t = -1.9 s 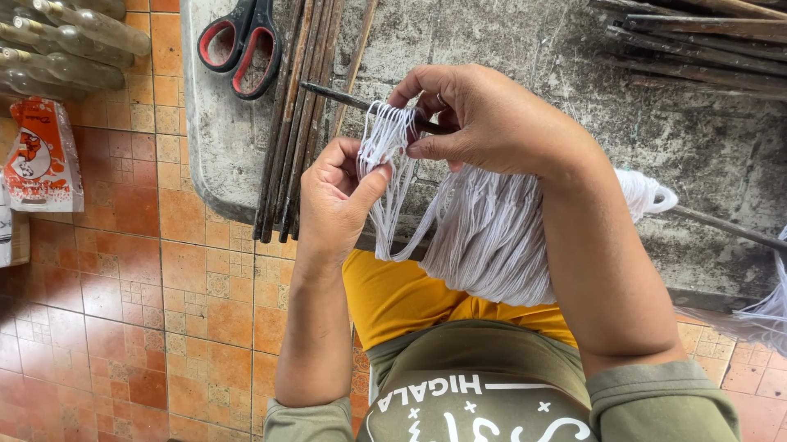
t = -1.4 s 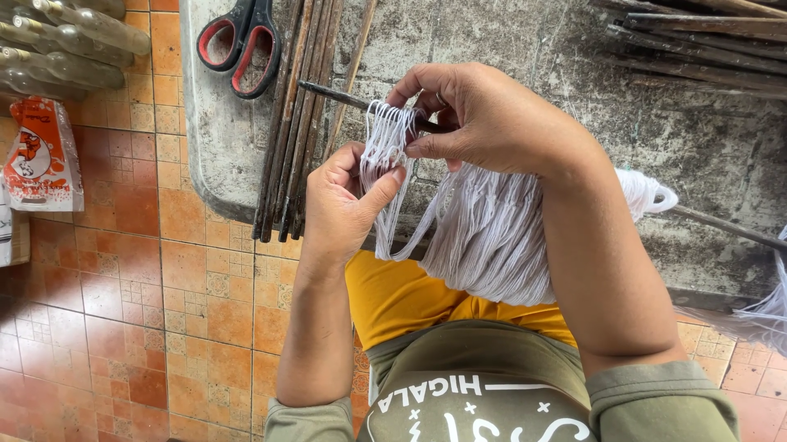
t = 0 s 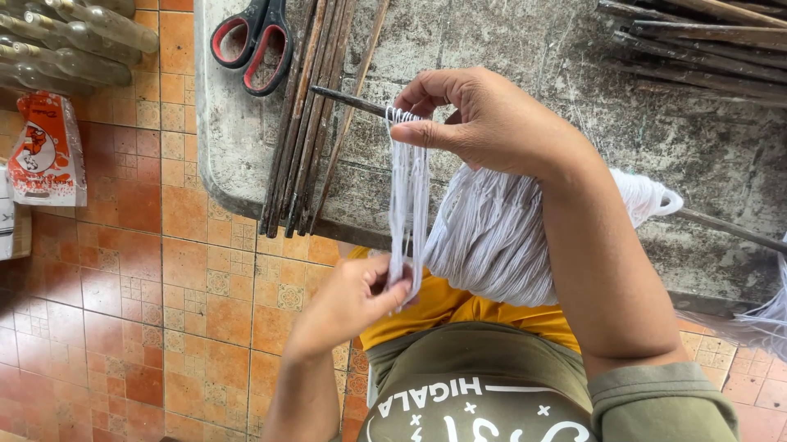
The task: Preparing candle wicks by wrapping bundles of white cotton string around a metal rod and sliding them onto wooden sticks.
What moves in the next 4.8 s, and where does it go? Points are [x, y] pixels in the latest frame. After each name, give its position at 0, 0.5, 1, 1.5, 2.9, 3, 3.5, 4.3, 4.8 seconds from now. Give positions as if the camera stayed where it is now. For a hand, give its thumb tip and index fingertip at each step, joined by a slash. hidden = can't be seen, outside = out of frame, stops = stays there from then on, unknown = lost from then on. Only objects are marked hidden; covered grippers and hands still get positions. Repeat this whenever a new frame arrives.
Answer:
small bundle of white string: [409, 196] [408, 173] [416, 176] [415, 184] [400, 182] stops
left hand: [409, 289]/[413, 296] [433, 175]/[414, 181] [414, 188]/[411, 192] [420, 278]/[434, 257] [394, 174]/[391, 173] [388, 172]/[390, 172] [396, 170]/[378, 168] [396, 168]/[394, 164] [393, 161]/[387, 173]
right hand: [397, 133]/[397, 118] [396, 136]/[397, 118] [402, 132]/[400, 116] [400, 135]/[395, 110] [399, 156]/[384, 110] [401, 154]/[387, 107] [401, 154]/[388, 111] [406, 160]/[394, 109] [407, 167]/[394, 107]

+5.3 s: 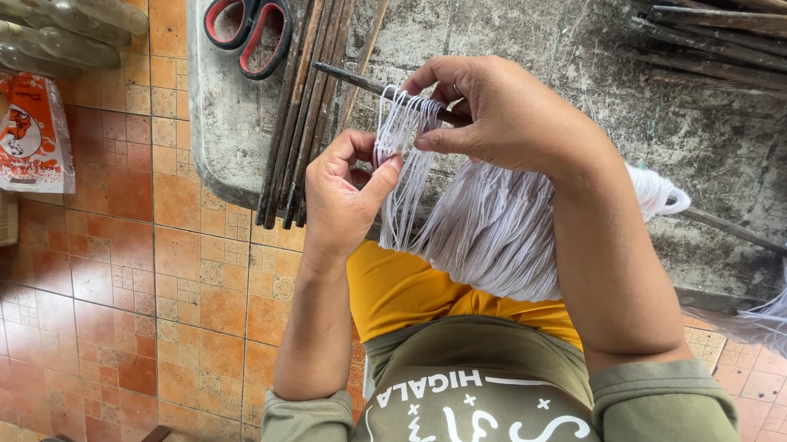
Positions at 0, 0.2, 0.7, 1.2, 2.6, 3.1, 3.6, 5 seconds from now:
dark metal rod: [552, 161] [552, 161] [550, 160] [550, 160] [569, 163] [570, 164] [573, 163] [604, 190]
large bundle of white string: [508, 227] [508, 227] [509, 227] [509, 226] [515, 228] [513, 228] [516, 228] [547, 234]
small bundle of white string: [401, 169] [401, 167] [401, 167] [401, 167] [397, 189] [393, 190] [402, 189] outside
long wooden stick: [366, 55] [366, 55] [366, 55] [366, 55] [86, 205] [97, 190] [162, 233] outside
left hand: [397, 158]/[390, 153] [408, 160]/[391, 159] [414, 157]/[407, 159] [421, 163]/[412, 146] [142, 188]/[149, 176] [174, 164]/[181, 156] [163, 198]/[193, 189] outside
right hand: [418, 146]/[405, 100] [421, 144]/[404, 98] [418, 145]/[400, 97] [423, 140]/[408, 98] [444, 163]/[433, 139] [436, 166]/[417, 136] [453, 154]/[423, 125] outside

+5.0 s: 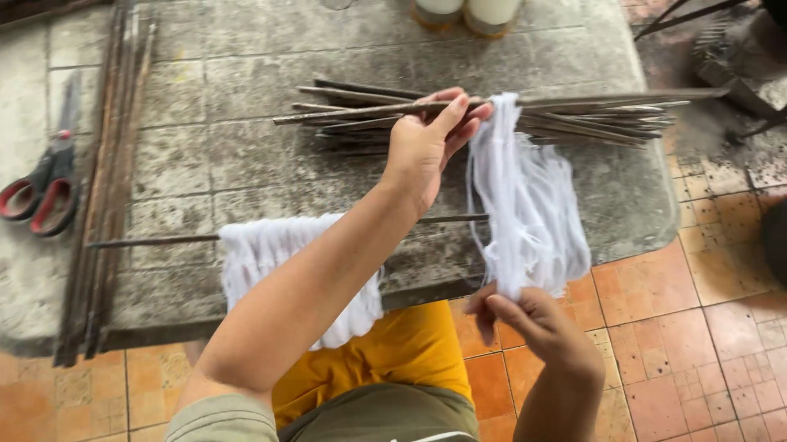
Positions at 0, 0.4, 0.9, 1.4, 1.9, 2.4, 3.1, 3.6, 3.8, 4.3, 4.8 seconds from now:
dark metal rod: [289, 231] [289, 231] [289, 231] [289, 231] [289, 231] [289, 231] [289, 231] [285, 280] [239, 281] [280, 303] [275, 202]
large bundle of white string: [301, 276] [301, 276] [301, 276] [301, 276] [301, 276] [301, 276] [301, 276] [305, 305] [287, 304] [310, 339] [296, 273]
long wooden stick: [498, 104] [513, 110] [505, 112] [497, 112] [499, 105] [492, 106] stops
left hand: [463, 101]/[459, 98] [467, 109]/[480, 119] [464, 148]/[502, 96] [465, 183]/[489, 135] [529, 388]/[533, 392] outside [426, 278]/[441, 267] [203, 308]/[195, 290] [189, 308]/[162, 290] [136, 363]/[124, 334] [206, 209]/[187, 201]
right hand: [494, 299]/[468, 312] [529, 121]/[524, 96] [519, 133]/[534, 101] [530, 140]/[532, 101] [488, 158]/[486, 113] [492, 156]/[489, 112] [499, 160]/[486, 113] [455, 168]/[441, 127] [377, 286]/[366, 248] [430, 289]/[430, 284] [210, 214]/[214, 213]

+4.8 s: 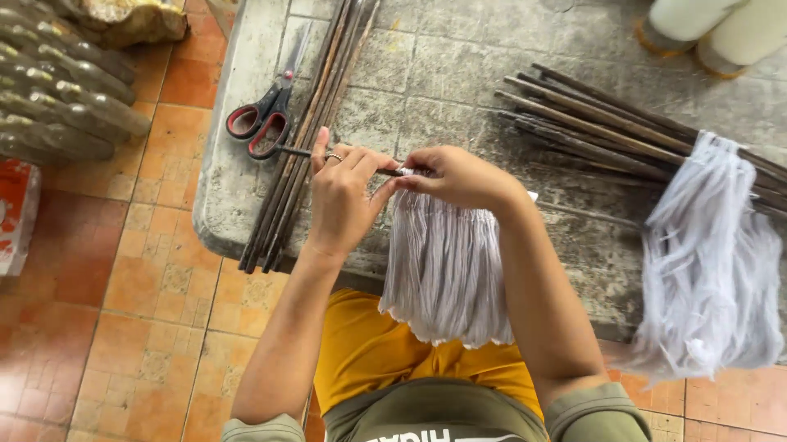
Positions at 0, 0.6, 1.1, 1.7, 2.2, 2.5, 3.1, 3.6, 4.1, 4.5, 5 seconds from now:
dark metal rod: [465, 190] [463, 193] [460, 195] [467, 197] [471, 199] [477, 201] [477, 202] [471, 201] [488, 205] [487, 205] [495, 207]
small bundle of white string: hidden [384, 229] [387, 232] [387, 235] [387, 235] [379, 233] [384, 228] [376, 245] [371, 244] [379, 235] [382, 237]
left hand: [406, 179]/[394, 167] [388, 204]/[388, 203] [404, 212]/[403, 207] [401, 211]/[397, 209] [404, 210]/[398, 207] [391, 201]/[384, 201] [395, 245]/[410, 260] [353, 351]/[358, 315] [373, 200]/[375, 199] [374, 191]/[390, 198] [388, 219]/[391, 213]
right hand: [405, 184]/[402, 183] [410, 201]/[405, 180] [418, 202]/[405, 175] [404, 203]/[402, 180] [414, 204]/[403, 183] [424, 207]/[415, 183] [420, 202]/[405, 195] [401, 200]/[378, 176] [420, 206]/[403, 191] [396, 206]/[388, 188] [394, 200]/[396, 200]

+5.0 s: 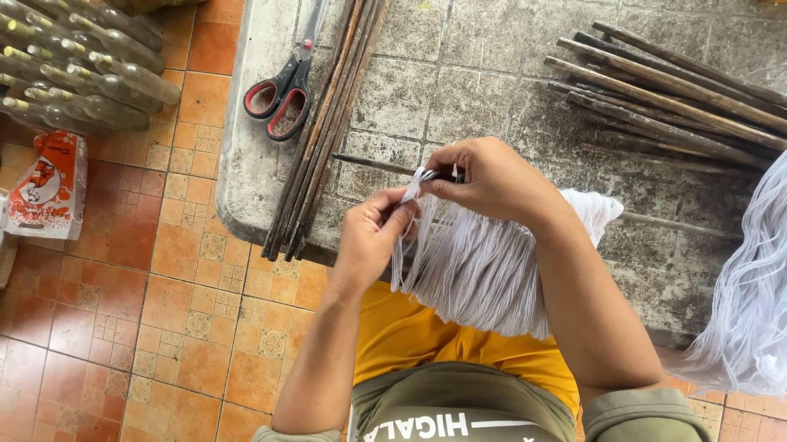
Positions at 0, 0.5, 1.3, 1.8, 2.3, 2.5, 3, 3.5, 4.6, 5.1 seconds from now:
dark metal rod: [541, 196] [539, 200] [539, 202] [529, 199] [528, 193] [527, 191] [524, 191] stops
left hand: [418, 207]/[421, 200] [379, 221]/[375, 187] [412, 258]/[425, 272] [383, 285]/[378, 273] [435, 204]/[419, 189] [431, 198]/[426, 190] [421, 209]/[415, 192] [406, 207]/[402, 204] [416, 204]/[411, 204] [405, 203]/[402, 204]
right hand: [425, 188]/[427, 187] [437, 211]/[435, 190] [422, 192]/[421, 166] [425, 195]/[419, 170] [423, 192]/[416, 160] [420, 183]/[413, 161] [420, 186]/[414, 159] [423, 191]/[410, 163] [430, 192]/[412, 163] [430, 201]/[411, 163]

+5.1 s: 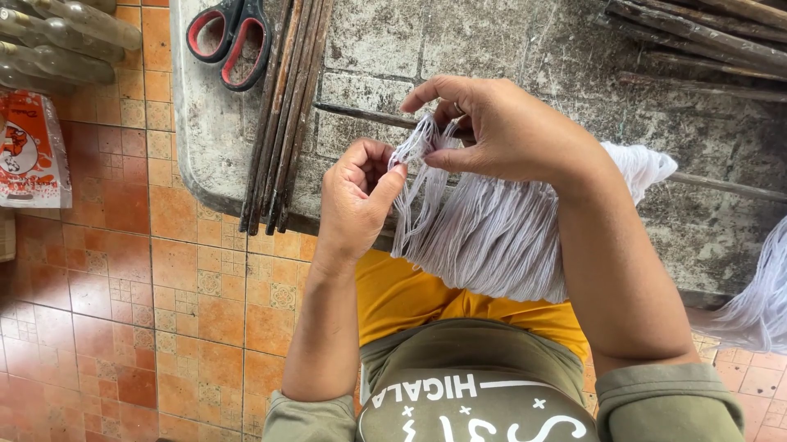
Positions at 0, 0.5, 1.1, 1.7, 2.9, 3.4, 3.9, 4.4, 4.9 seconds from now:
small bundle of white string: [416, 184] [418, 181] [419, 179] [419, 179] [420, 183] [404, 188] [408, 185] [399, 182] [409, 144]
left hand: [401, 167]/[398, 168] [396, 166]/[402, 162] [404, 170]/[407, 144] [415, 169]/[411, 166] [434, 176]/[418, 151] [384, 163]/[398, 161] [387, 154]/[398, 154] [385, 151]/[397, 158] [421, 159]/[429, 155]
right hand: [432, 164]/[407, 116] [429, 155]/[411, 111] [425, 151]/[410, 112] [434, 157]/[414, 114] [433, 157]/[412, 115] [470, 167]/[430, 138] [451, 153]/[428, 124] [426, 150]/[414, 128] [422, 103]/[419, 106]

